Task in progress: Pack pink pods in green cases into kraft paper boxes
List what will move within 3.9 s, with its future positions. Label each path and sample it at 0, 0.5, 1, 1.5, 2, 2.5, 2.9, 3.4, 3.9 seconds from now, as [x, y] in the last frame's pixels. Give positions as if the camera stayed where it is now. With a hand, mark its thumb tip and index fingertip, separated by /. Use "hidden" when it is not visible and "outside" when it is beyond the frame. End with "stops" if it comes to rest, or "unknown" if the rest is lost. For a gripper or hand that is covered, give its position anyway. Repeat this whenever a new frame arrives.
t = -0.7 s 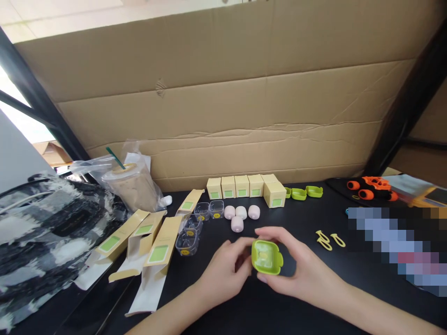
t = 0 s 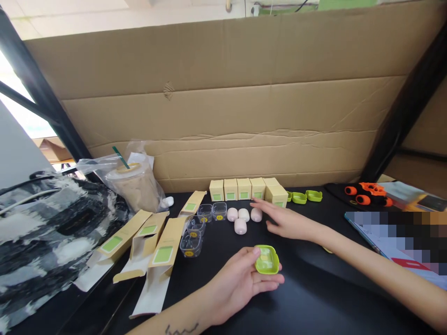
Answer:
green case lid with yellow loop: [266, 260] [262, 254] [257, 259] [265, 266] [271, 271] [273, 277] [271, 274] [269, 275] [266, 276]
pink pod: [256, 215] [267, 215] [265, 256] [267, 255] [271, 264] [271, 271] [270, 268] [270, 271] [269, 272]
left hand: [259, 248]/[264, 255] [254, 248]/[267, 251] [253, 248]/[269, 251] [258, 252]/[273, 255] [261, 258]/[276, 260] [261, 265]/[271, 266] [263, 260]/[273, 264] [266, 262]/[274, 267] [263, 258]/[272, 269]
right hand: [270, 223]/[250, 207] [267, 224]/[261, 210] [269, 266]/[256, 243] [271, 266]/[252, 238] [271, 268]/[256, 250] [274, 276]/[254, 262] [270, 274]/[250, 255] [271, 278]/[252, 253] [270, 280]/[251, 255]

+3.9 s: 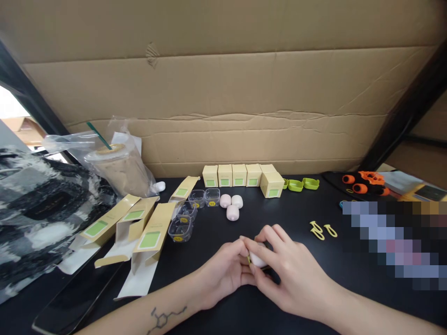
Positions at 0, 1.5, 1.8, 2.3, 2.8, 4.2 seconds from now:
green case lid with yellow loop: [254, 262] [283, 222] [282, 225] [265, 241] [261, 246] [261, 250]
pink pod: [258, 259] [268, 220] [266, 228] [261, 256] hidden hidden
clear plastic case base: [180, 230] [185, 234] [248, 257] [260, 260] stops
left hand: [252, 246]/[261, 256] [179, 239]/[185, 248] [239, 271]/[247, 277] [264, 275]/[256, 242] [263, 274]/[256, 241] [247, 261]/[251, 228]
right hand: [257, 266]/[240, 242] [268, 233]/[264, 210] [268, 239]/[257, 210] [265, 253]/[254, 227] [268, 261]/[252, 238] [267, 264]/[259, 250]

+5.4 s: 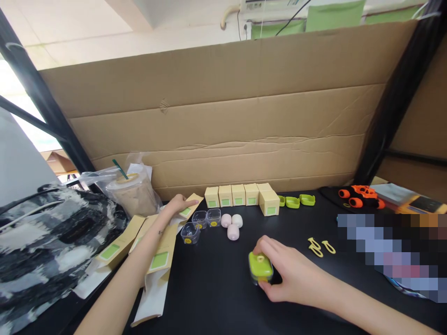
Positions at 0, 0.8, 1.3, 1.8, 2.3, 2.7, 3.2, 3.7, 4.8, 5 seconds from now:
green case lid with yellow loop: [261, 265] [270, 257] [265, 253] stops
clear plastic case base: [258, 279] [269, 270] [267, 267] [264, 264] [264, 264] [264, 264] [264, 264] [264, 264] [264, 264] [268, 265]
kraft paper box: [189, 207] [239, 244] [239, 254] [247, 241] [245, 235] [246, 230] [246, 230] [246, 229] [240, 237] [247, 248]
left hand: [194, 196]/[191, 195] [230, 220]/[227, 219] [229, 228]/[233, 230] [240, 249]/[236, 217] [242, 244]/[242, 230] [241, 244]/[245, 232] [249, 258]/[247, 235] [249, 257]/[247, 243] [246, 255]/[228, 218] [250, 273]/[237, 230]
right hand: [270, 280]/[258, 264] [280, 269]/[267, 253] [257, 292]/[245, 269] [264, 265]/[256, 236] [267, 273]/[257, 250] [272, 256]/[260, 258] [272, 256]/[260, 252] [271, 255]/[261, 255] [284, 285]/[261, 234] [281, 277]/[263, 247]

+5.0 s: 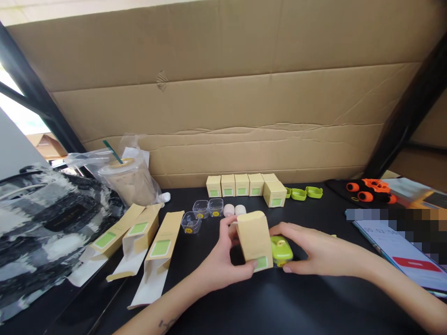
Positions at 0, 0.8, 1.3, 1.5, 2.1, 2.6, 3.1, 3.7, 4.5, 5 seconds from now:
green case lid with yellow loop: [281, 248] [287, 209] [278, 243] [276, 243] [271, 255] hidden hidden hidden hidden hidden
clear plastic case base: [281, 262] [274, 212] [271, 255] [273, 257] hidden hidden hidden hidden hidden hidden
kraft paper box: [254, 242] [280, 267] [278, 274] [278, 272] [278, 268] [275, 261] [272, 257] [273, 259] stops
left hand: [256, 266]/[241, 222] [270, 292]/[258, 250] [267, 280]/[255, 245] [266, 279]/[255, 243] [270, 279]/[256, 244] [264, 282]/[262, 250] [265, 285]/[262, 251] [265, 284]/[253, 238] [264, 284]/[267, 245] [264, 280]/[265, 248]
right hand: [288, 270]/[269, 240] [280, 227]/[277, 201] [280, 264]/[267, 233] [278, 266]/[264, 238] [272, 257]/[265, 258] [288, 245]/[275, 241] [272, 237]/[259, 237] [269, 235]/[259, 236] [267, 235]/[259, 240] [270, 265]/[255, 238]

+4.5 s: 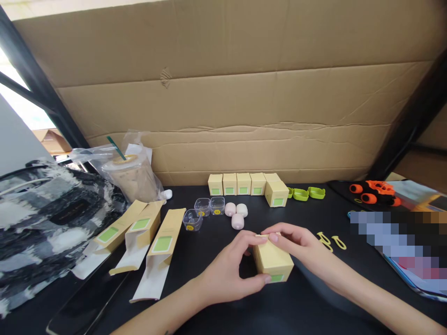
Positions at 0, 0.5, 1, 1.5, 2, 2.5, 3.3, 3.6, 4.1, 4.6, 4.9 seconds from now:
kraft paper box: [273, 259] [272, 259] [268, 187] [259, 193] [256, 182] [260, 190] stops
green case lid: [300, 195] [300, 195] [300, 195] [300, 195] [300, 195] [303, 194] [260, 236] [256, 235] [262, 241] [266, 251] [265, 254]
yellow loop strap: [324, 238] [324, 238] [324, 238] [324, 238] [324, 238] [324, 238] [324, 236] [323, 235] [291, 221] [264, 245] [264, 248]
left hand: [265, 282]/[268, 244] [265, 278]/[266, 246] [242, 264]/[253, 254] [247, 268]/[259, 280] [253, 277]/[263, 292] [253, 276]/[262, 292] [253, 235]/[263, 235] [245, 233]/[258, 235] [255, 240]/[268, 240] [263, 243]/[271, 254] [266, 248]/[272, 259]
right hand: [268, 234]/[261, 238] [272, 263]/[257, 237] [267, 194]/[268, 183] [256, 193]/[254, 186] [240, 199]/[240, 202] [297, 191]/[301, 192] [300, 235]/[286, 229] [326, 240]/[314, 232] [291, 223]/[290, 221] [270, 251]/[269, 257] [269, 253]/[269, 262]

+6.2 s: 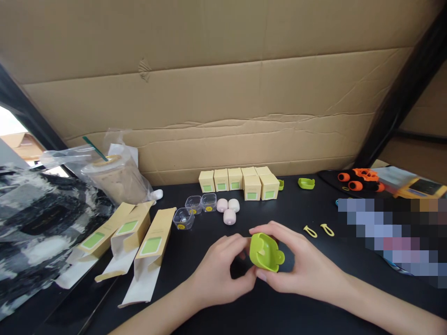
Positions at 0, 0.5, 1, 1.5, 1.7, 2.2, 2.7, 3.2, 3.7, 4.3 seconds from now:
green case lid: [265, 253] [281, 266] [272, 249] [260, 252] [251, 241] [235, 241] [236, 236] [240, 244] [242, 250] [249, 266]
yellow loop strap: [261, 249] [275, 262] [268, 248] [257, 249] [250, 241] [237, 237] [236, 234] hidden hidden hidden
pink pod: [229, 217] [229, 217] [229, 217] [229, 217] [229, 217] [227, 216] [256, 221] [251, 243] [250, 245] [253, 258]
left hand: [252, 267]/[255, 263] [242, 246]/[246, 260] [258, 260]/[261, 251] [247, 247]/[257, 243] [241, 232]/[253, 228] [226, 239]/[245, 232] [230, 234]/[242, 229] [240, 238]/[251, 245] [242, 237]/[255, 242] [250, 248]/[259, 256]
right hand: [263, 273]/[250, 236] [279, 282]/[265, 246] [271, 261]/[257, 233] [261, 261]/[249, 231] [254, 258]/[241, 231] [222, 221]/[229, 211] [254, 221]/[252, 213] [256, 253]/[240, 233] [248, 257]/[238, 233] [255, 263]/[246, 258]

